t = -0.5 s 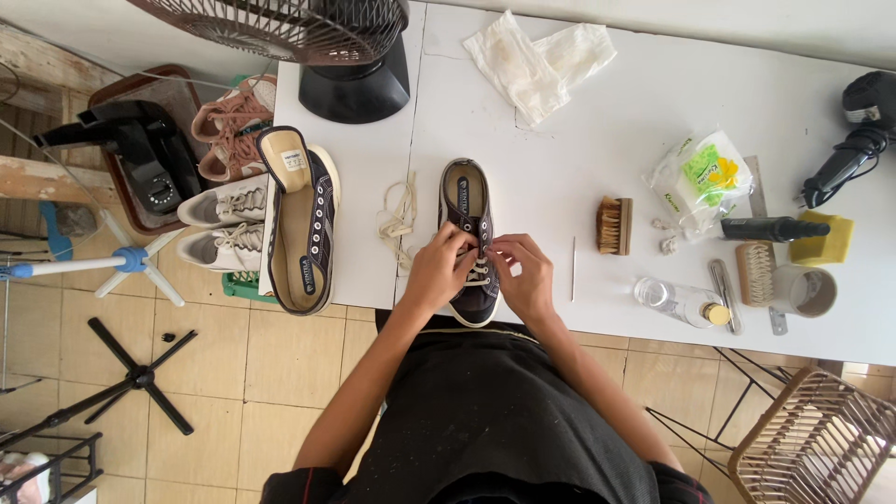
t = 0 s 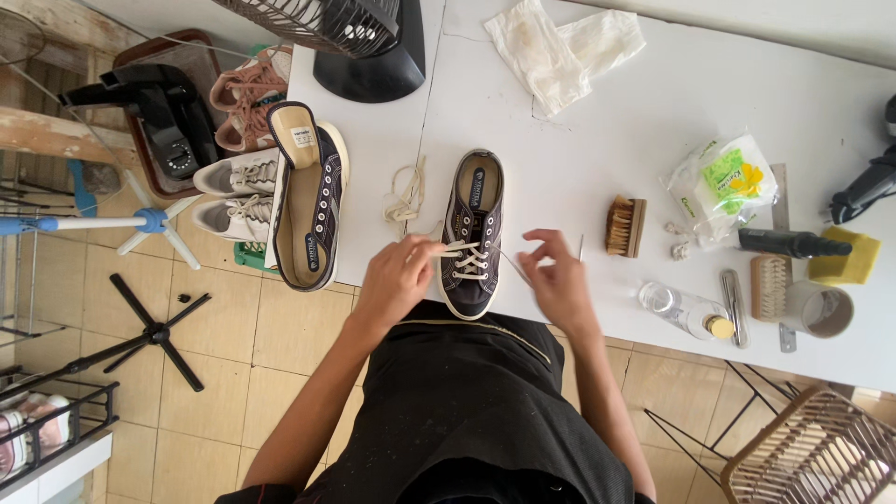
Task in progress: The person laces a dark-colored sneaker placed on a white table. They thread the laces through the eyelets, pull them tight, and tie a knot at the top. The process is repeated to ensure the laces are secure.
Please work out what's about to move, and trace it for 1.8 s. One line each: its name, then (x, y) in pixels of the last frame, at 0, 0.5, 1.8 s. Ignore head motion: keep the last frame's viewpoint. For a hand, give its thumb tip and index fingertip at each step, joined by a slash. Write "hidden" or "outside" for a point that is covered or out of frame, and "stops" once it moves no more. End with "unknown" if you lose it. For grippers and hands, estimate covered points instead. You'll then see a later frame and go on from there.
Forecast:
cream shoelace: (470, 259) (474, 262) (452, 357)
dark sneaker with white sole: (473, 234) (475, 235) (454, 330)
left hand: (424, 257)/(442, 247) (457, 269)/(466, 249) (393, 240)/(388, 321)
right hand: (523, 256)/(529, 238) (545, 260)/(539, 277) (526, 294)/(511, 298)

